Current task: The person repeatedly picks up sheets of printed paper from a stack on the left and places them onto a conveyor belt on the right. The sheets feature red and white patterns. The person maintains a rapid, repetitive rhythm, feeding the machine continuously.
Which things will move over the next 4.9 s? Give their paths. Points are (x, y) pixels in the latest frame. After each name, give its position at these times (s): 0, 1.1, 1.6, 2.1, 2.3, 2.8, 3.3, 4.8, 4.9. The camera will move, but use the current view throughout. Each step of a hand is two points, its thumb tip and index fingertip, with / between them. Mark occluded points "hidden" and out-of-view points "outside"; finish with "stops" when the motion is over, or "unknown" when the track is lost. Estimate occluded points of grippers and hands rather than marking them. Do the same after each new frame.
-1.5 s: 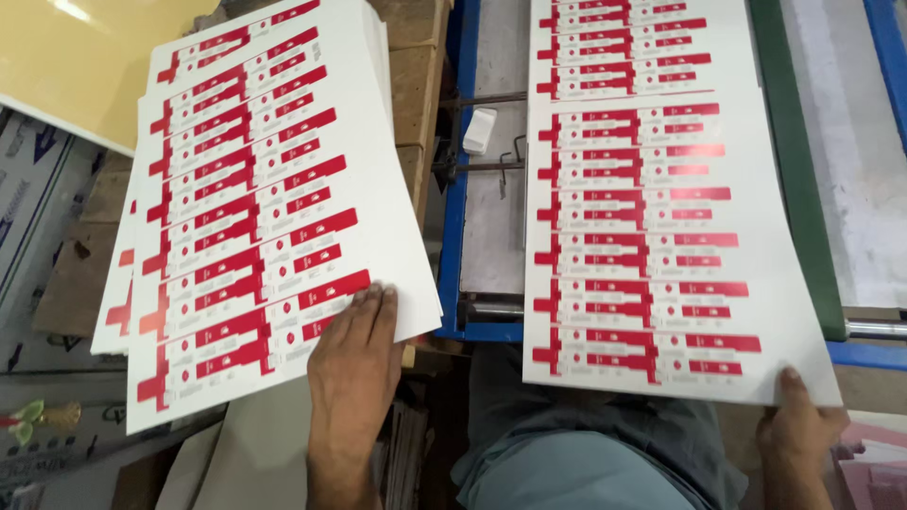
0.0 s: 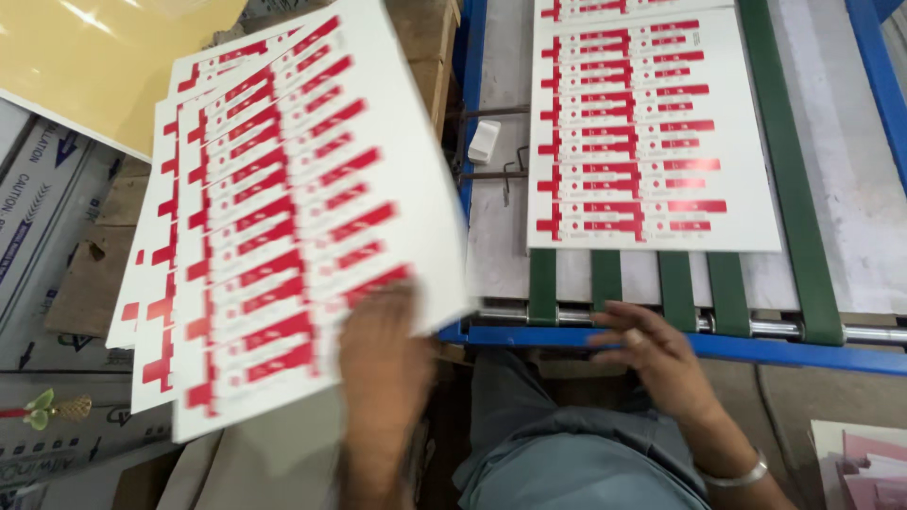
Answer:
red and white printed sheet: (315, 220) (665, 241) (664, 204) (624, 20) stops
red and white printed sheet: (163, 255) (284, 197) (278, 210) (232, 210) (330, 220) (534, 211) (658, 221) (620, 43) (620, 43)
red and white printed sheet: hidden hidden hidden (345, 276) (345, 276) (345, 276) (280, 205) (408, 256) (423, 255)
left hand: (419, 337)/(408, 291) (402, 317)/(394, 286) (402, 320)/(391, 290) (302, 312)/(296, 281) (486, 339)/(476, 295) (463, 347)/(434, 298) (398, 305)/(393, 279) (584, 412)/(574, 352) (578, 418)/(555, 351)
right hand: (629, 334)/(609, 308) (786, 393)/(801, 375) (771, 323)/(790, 311) (662, 328)/(646, 316) (594, 339)/(573, 308) (723, 292)/(730, 267) (792, 349)/(808, 324) (585, 364)/(565, 344) (599, 347)/(586, 317)

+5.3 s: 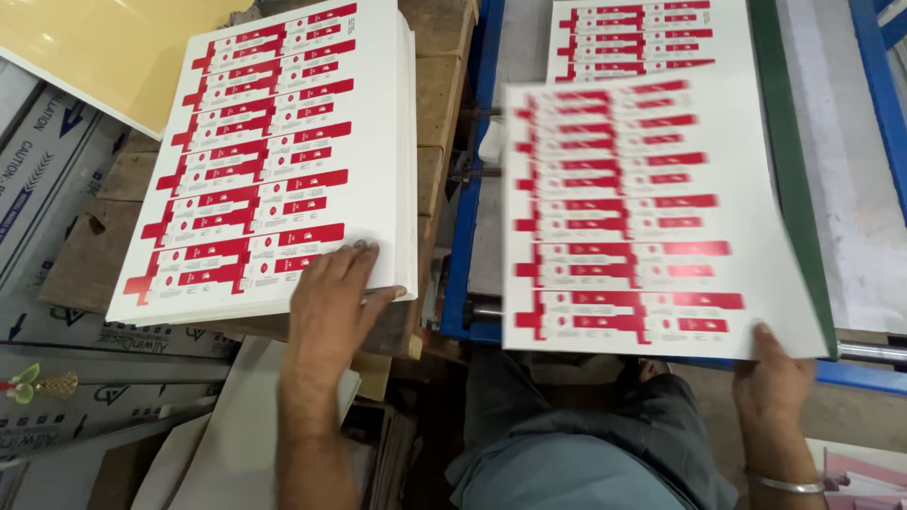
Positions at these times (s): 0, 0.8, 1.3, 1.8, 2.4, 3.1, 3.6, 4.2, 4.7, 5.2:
red and white printed sheet: (641, 215) (652, 259) (648, 211) (649, 71) (649, 71) (649, 71) (649, 71) hidden hidden hidden
red and white printed sheet: (266, 167) (289, 181) (290, 208) (282, 230) (471, 255) (650, 241) (661, 177) (622, 47) stops
red and white printed sheet: hidden hidden hidden hidden (240, 241) (305, 190) (316, 193) (318, 183) (424, 194) (673, 182)
red and white printed sheet: hidden hidden hidden hidden hidden hidden hidden hidden (227, 219) (284, 169)
left hand: (395, 289)/(371, 245) (438, 308)/(408, 291) (422, 327)/(423, 301) (374, 349)/(377, 317) (577, 441)/(560, 375) (400, 318)/(398, 296) (410, 331)/(404, 304) (369, 339)/(371, 298) (545, 355)/(535, 311) (383, 295)/(386, 249)
right hand: (760, 324)/(785, 303) (772, 412)/(785, 398) (747, 319)/(760, 309) (716, 375)/(701, 362) (631, 342)/(625, 311) (775, 392)/(790, 376) (771, 319)/(793, 306) (756, 296)/(751, 291) (562, 314)/(553, 293) (780, 303)/(809, 281)

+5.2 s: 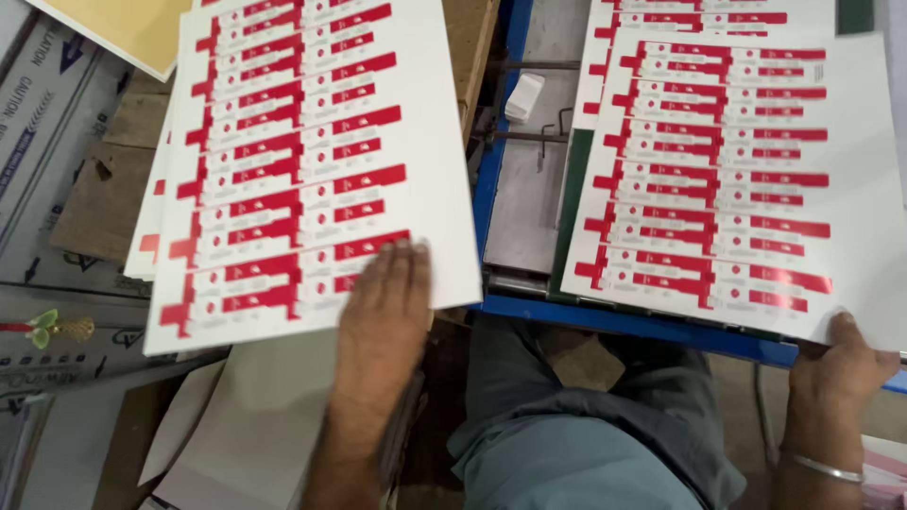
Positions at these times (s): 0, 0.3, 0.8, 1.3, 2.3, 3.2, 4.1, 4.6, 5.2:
red and white printed sheet: (730, 177) (717, 213) (702, 207) (710, 149) (761, 87) (761, 87) hidden hidden hidden
red and white printed sheet: (305, 163) (295, 162) (319, 175) (338, 189) (616, 180) (708, 205) outside stops
red and white printed sheet: hidden hidden hidden hidden (320, 178) (319, 186) (375, 170) (611, 167) (717, 211)
red and white printed sheet: hidden hidden hidden hidden hidden hidden (215, 194) (215, 194) (321, 150)
left hand: (409, 297)/(414, 249) (366, 304)/(372, 259) (422, 321)/(407, 273) (421, 349)/(410, 295) (459, 342)/(444, 293) (413, 333)/(401, 290) (452, 323)/(451, 272) (454, 338)/(425, 285) (403, 299)/(412, 259)
right hand: (837, 317)/(874, 294) (827, 357)/(853, 335) (806, 350)/(827, 338) (794, 286)/(785, 282) (774, 290)/(781, 274) (826, 346)/(838, 335) (674, 324)/(652, 294) (762, 280)/(776, 255) (818, 382)/(834, 363)

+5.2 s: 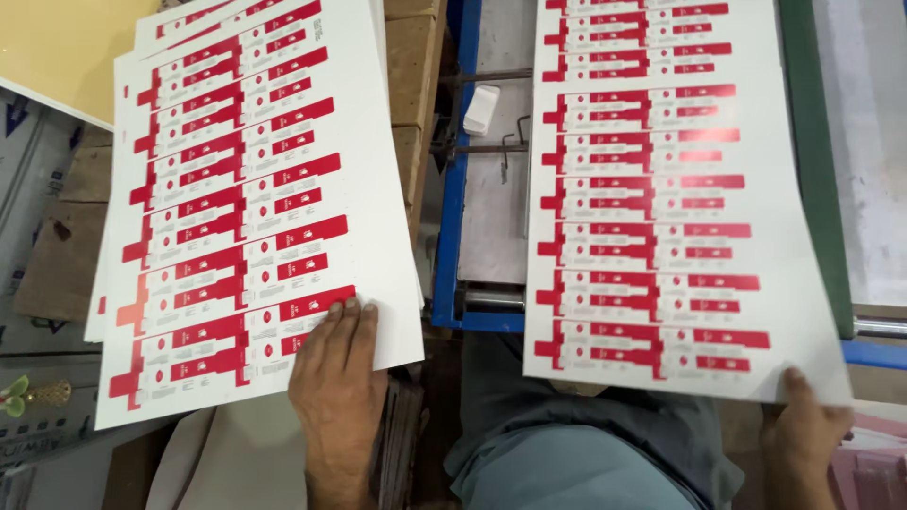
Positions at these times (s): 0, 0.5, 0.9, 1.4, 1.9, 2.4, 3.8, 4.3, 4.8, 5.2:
red and white printed sheet: (669, 234) (675, 197) (675, 151) (675, 151) (675, 151) (675, 151) hidden hidden hidden hidden
red and white printed sheet: (252, 210) (259, 232) (249, 239) (449, 230) (696, 202) (671, 241) (651, 13) stops
red and white printed sheet: hidden hidden (390, 288) (390, 288) (390, 288) (244, 213) (224, 243) (499, 234) (676, 223) (669, 205)
red and white printed sheet: hidden hidden hidden hidden hidden hidden (359, 291) (359, 291) (246, 209) (254, 220)
left hand: (365, 345)/(368, 305) (380, 349)/(371, 316) (332, 352)/(332, 314) (548, 428)/(542, 375) (496, 401)/(478, 352) (371, 339)/(355, 302) (298, 349)/(294, 318) (458, 375)/(428, 325) (372, 333)/(358, 305) (366, 342)/(356, 310)
right hand: (793, 374)/(806, 353) (781, 306)/(798, 286) (736, 319)/(729, 305) (641, 310)/(631, 296) (817, 321)/(844, 291) (796, 382)/(810, 364) (649, 324)/(631, 303) (674, 294)/(672, 273) (792, 352)/(813, 328) (777, 331)/(797, 314)

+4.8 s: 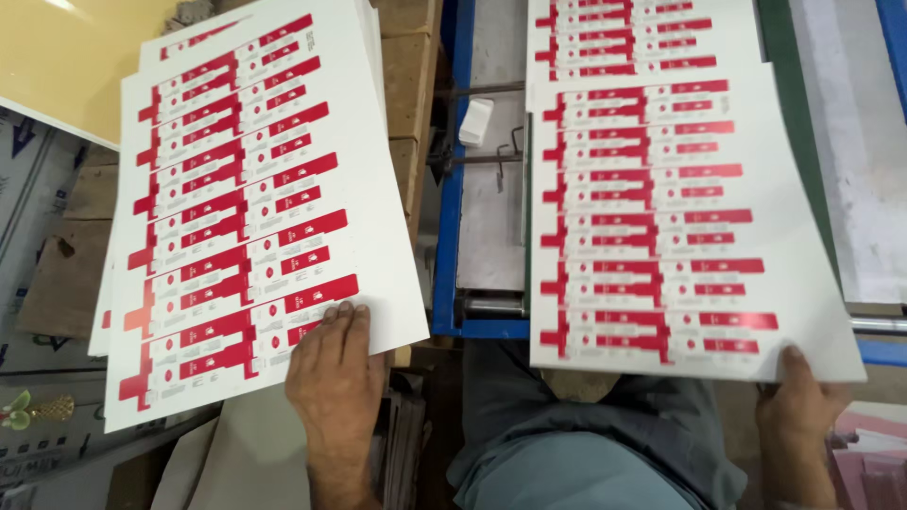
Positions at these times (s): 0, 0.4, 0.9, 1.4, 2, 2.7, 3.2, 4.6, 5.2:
red and white printed sheet: (669, 224) (662, 206) (632, 29) (632, 29) (632, 29) (632, 29) (632, 29) hidden hidden
red and white printed sheet: (252, 215) (260, 226) (258, 227) (381, 233) (669, 181) (655, 223) (653, 165) (619, 54) (619, 54)
red and white printed sheet: hidden hidden hidden (166, 246) (245, 209) (257, 219) (259, 219) (536, 160) (648, 213)
red and white printed sheet: hidden hidden hidden hidden hidden hidden hidden (239, 218) (259, 227)
left hand: (375, 336)/(360, 309) (368, 346)/(358, 314) (375, 355)/(360, 317) (523, 368)/(522, 320) (387, 332)/(359, 290) (375, 342)/(360, 309) (384, 350)/(368, 310) (474, 342)/(431, 288) (380, 347)/(362, 307)
right hand: (789, 353)/(810, 328) (774, 332)/(793, 315) (749, 298)/(737, 287) (593, 359)/(569, 320) (788, 298)/(809, 275) (777, 352)/(791, 337) (758, 303)/(747, 294) (699, 262)/(714, 230) (778, 349)/(794, 329)

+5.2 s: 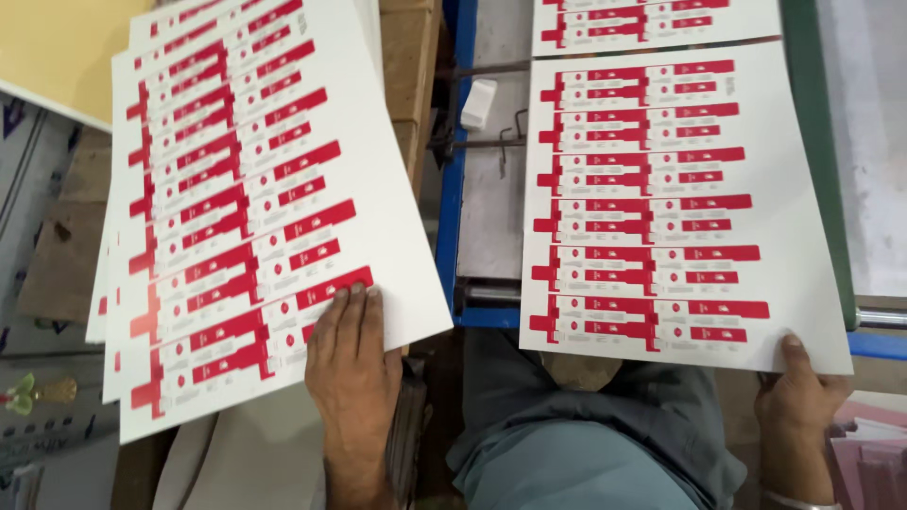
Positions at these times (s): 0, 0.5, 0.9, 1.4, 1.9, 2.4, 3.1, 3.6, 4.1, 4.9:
red and white printed sheet: (666, 201) (669, 145) (708, 86) (708, 86) (708, 86) (708, 86) hidden hidden hidden hidden
red and white printed sheet: (266, 213) (279, 237) (321, 215) (574, 183) (671, 216) (682, 194) (694, 74) stops
red and white printed sheet: hidden hidden (138, 233) (138, 233) (251, 197) (258, 200) (248, 200) (233, 214) (476, 204) (666, 195)
red and white printed sheet: hidden hidden hidden hidden hidden hidden hidden (368, 270) (368, 270) (257, 203)
left hand: (389, 335)/(373, 295) (390, 343)/(381, 308) (438, 355)/(431, 305) (442, 329)/(394, 273) (392, 314)/(384, 288) (395, 320)/(387, 289) (343, 331)/(333, 290) (300, 319)/(295, 286) (523, 403)/(494, 338) (382, 331)/(368, 293)
right hand: (789, 340)/(805, 319) (746, 270)/(739, 264) (642, 309)/(623, 274) (736, 272)/(746, 259) (804, 352)/(815, 339) (797, 332)/(805, 321) (762, 305)/(754, 293) (661, 333)/(651, 312) (662, 293)/(658, 269) (780, 320)/(797, 304)

